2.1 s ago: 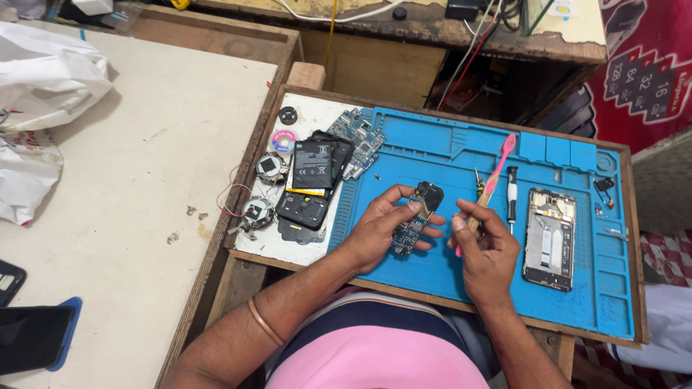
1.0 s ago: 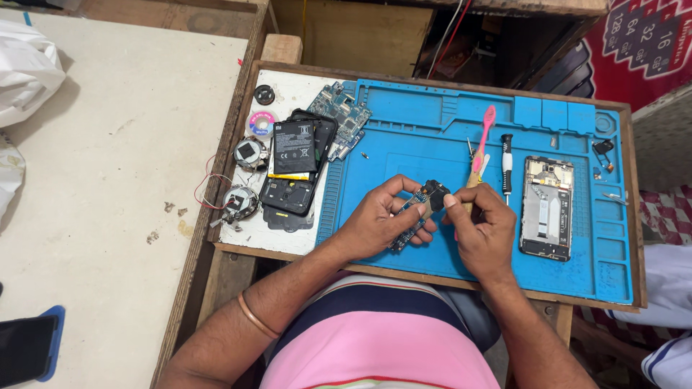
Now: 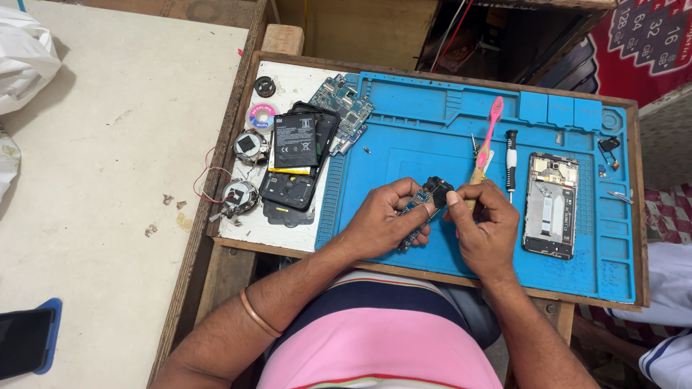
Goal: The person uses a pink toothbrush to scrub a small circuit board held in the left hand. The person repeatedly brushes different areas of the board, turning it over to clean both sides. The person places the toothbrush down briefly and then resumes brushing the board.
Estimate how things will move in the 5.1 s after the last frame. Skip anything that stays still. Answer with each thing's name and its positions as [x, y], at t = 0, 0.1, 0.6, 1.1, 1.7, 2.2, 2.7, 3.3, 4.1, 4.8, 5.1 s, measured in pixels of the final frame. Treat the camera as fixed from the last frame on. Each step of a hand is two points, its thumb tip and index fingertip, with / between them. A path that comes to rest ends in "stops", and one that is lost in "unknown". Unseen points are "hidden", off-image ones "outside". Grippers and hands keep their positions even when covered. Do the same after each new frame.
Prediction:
pink toothbrush: [481, 162] [476, 167] [467, 165] [485, 159] [470, 160] [472, 160] [471, 161] [466, 166] [462, 170] stops
small phone circuit board with screen: [422, 211] [420, 209] [419, 205] [421, 207] [431, 205] [432, 210] [431, 210] [426, 212] [421, 223] stops
left hand: [431, 208]/[430, 209] [430, 204]/[427, 207] [426, 201]/[424, 202] [428, 203]/[428, 203] [434, 211]/[437, 200] [426, 203]/[427, 184] [425, 203]/[428, 191] [424, 203]/[427, 191] [422, 206]/[422, 197] [420, 207]/[414, 202] [423, 207]/[420, 199]
right hand: [450, 196]/[452, 201] [449, 196]/[449, 199] [437, 205]/[440, 191] [438, 208]/[449, 178] [447, 203]/[447, 200] [446, 205]/[446, 199] [442, 207]/[444, 201] [440, 207]/[441, 201] [436, 214]/[439, 207] [440, 210]/[436, 206] [441, 211]/[438, 205]

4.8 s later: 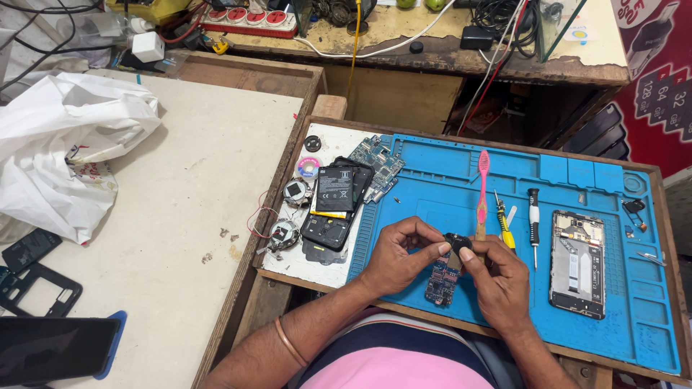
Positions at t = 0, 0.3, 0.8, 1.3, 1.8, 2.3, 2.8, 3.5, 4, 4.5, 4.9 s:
pink toothbrush: [482, 217] [483, 219] [485, 218] [490, 217] [482, 217] [488, 214] [486, 215] [500, 210] [492, 212] [486, 212] [486, 214]
small phone circuit board with screen: [447, 269] [448, 267] [448, 265] [451, 251] [442, 240] [426, 232] [437, 238] [444, 244] [441, 250] stops
left hand: [445, 250]/[439, 245] [447, 250]/[444, 242] [448, 254]/[446, 236] [456, 266]/[453, 239] [443, 246]/[444, 234] [422, 217]/[431, 218] [430, 225]/[437, 224] [440, 233]/[440, 229] stops
right hand: [463, 255]/[460, 251] [465, 256]/[462, 249] [466, 253]/[462, 246] [467, 253]/[467, 244] [458, 257]/[454, 237] [460, 254]/[460, 234] [458, 253]/[458, 235] [454, 257]/[468, 223] [446, 261]/[463, 222] stops

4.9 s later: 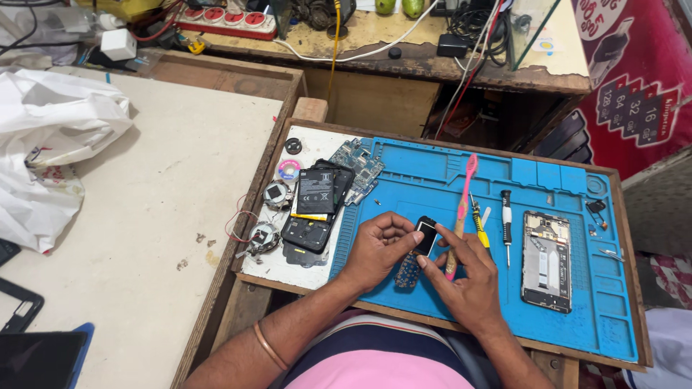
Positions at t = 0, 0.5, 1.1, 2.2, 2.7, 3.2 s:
left hand: [417, 236]/[415, 233] [418, 239]/[417, 235] [419, 240]/[420, 234] [424, 244]/[426, 230] [426, 245]/[420, 245] [419, 238]/[415, 214]
right hand: [422, 262]/[436, 226] [448, 243]/[443, 230] [448, 243]/[436, 241] [446, 247]/[442, 245] [443, 251]/[439, 250] [439, 254]/[445, 235]

